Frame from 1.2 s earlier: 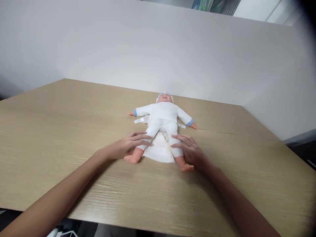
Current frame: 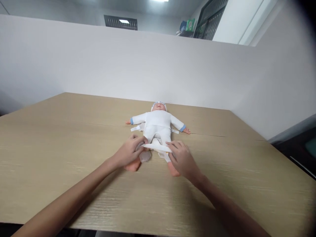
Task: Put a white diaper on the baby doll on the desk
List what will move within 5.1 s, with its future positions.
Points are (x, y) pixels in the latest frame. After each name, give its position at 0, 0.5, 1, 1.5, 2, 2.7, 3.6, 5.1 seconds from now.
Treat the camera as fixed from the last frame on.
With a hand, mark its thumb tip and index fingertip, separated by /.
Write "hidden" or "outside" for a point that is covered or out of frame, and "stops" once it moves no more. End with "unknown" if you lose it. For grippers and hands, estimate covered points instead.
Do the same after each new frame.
white diaper: (157, 145) (158, 127) (160, 144) (160, 146) (159, 147) (159, 149) (159, 146) (157, 148)
left hand: (143, 146)/(147, 146) (152, 114)/(151, 115) (152, 129)/(153, 130) (156, 141)/(160, 134) (177, 143)/(173, 136) (176, 146)/(174, 135) (149, 137)/(151, 131) (149, 131)/(148, 132)
right hand: (171, 151)/(164, 149) (167, 116)/(163, 118) (169, 130)/(170, 134) (176, 143)/(174, 141) (180, 144)/(184, 145) (176, 134)/(179, 140) (174, 149)/(170, 137) (153, 133)/(156, 138)

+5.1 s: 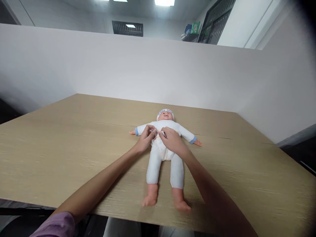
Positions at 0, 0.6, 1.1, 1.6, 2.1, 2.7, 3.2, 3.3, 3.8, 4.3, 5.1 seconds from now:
left hand: (157, 130)/(156, 132) (163, 160)/(162, 162) (165, 159)/(157, 160) (161, 157)/(159, 159) (162, 157)/(157, 152) (162, 154)/(160, 153) (161, 151)/(158, 152) (161, 151)/(158, 152) (158, 147)/(156, 151) stops
right hand: (160, 132)/(163, 138) (168, 159)/(167, 158) (170, 160)/(171, 161) (166, 165)/(167, 157) (169, 159)/(173, 155) (171, 158)/(173, 158) (173, 155)/(174, 156) (173, 155)/(174, 156) (172, 154)/(173, 158) (173, 154)/(173, 158) (173, 154)/(174, 154)

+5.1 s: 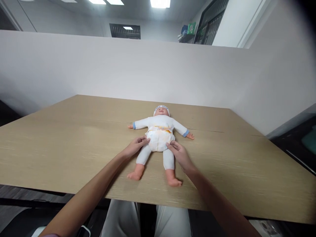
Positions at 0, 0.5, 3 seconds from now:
left hand: (151, 139)/(152, 142) (141, 134)/(142, 135) unknown
right hand: (166, 143)/(168, 145) (182, 138)/(182, 135) unknown

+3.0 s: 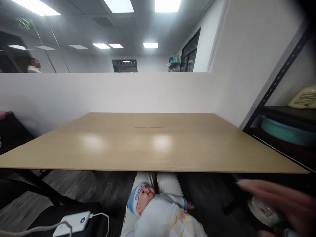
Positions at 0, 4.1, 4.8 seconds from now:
baby doll in white outfit: (163, 217) (164, 230) (168, 216)
white diaper: (179, 226) outside outside

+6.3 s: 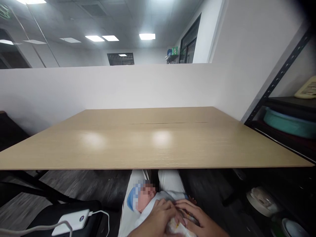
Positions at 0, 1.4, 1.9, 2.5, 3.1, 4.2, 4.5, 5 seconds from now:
baby doll in white outfit: (167, 216) (172, 224) (167, 228) outside outside (161, 154) (158, 131) (157, 120)
white diaper: (179, 226) hidden hidden (174, 188) stops
left hand: outside/(182, 226) outside/(202, 221) outside/(200, 221) outside outside (141, 147)/(136, 142) (143, 129)/(139, 125) (142, 120)/(139, 117)

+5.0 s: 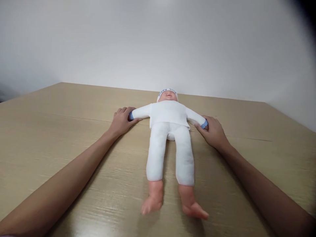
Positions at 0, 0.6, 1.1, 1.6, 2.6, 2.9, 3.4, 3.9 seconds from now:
left hand: (140, 119)/(136, 111) (140, 120)/(133, 109) outside outside unknown
right hand: (196, 125)/(198, 120) (199, 125)/(205, 114) unknown

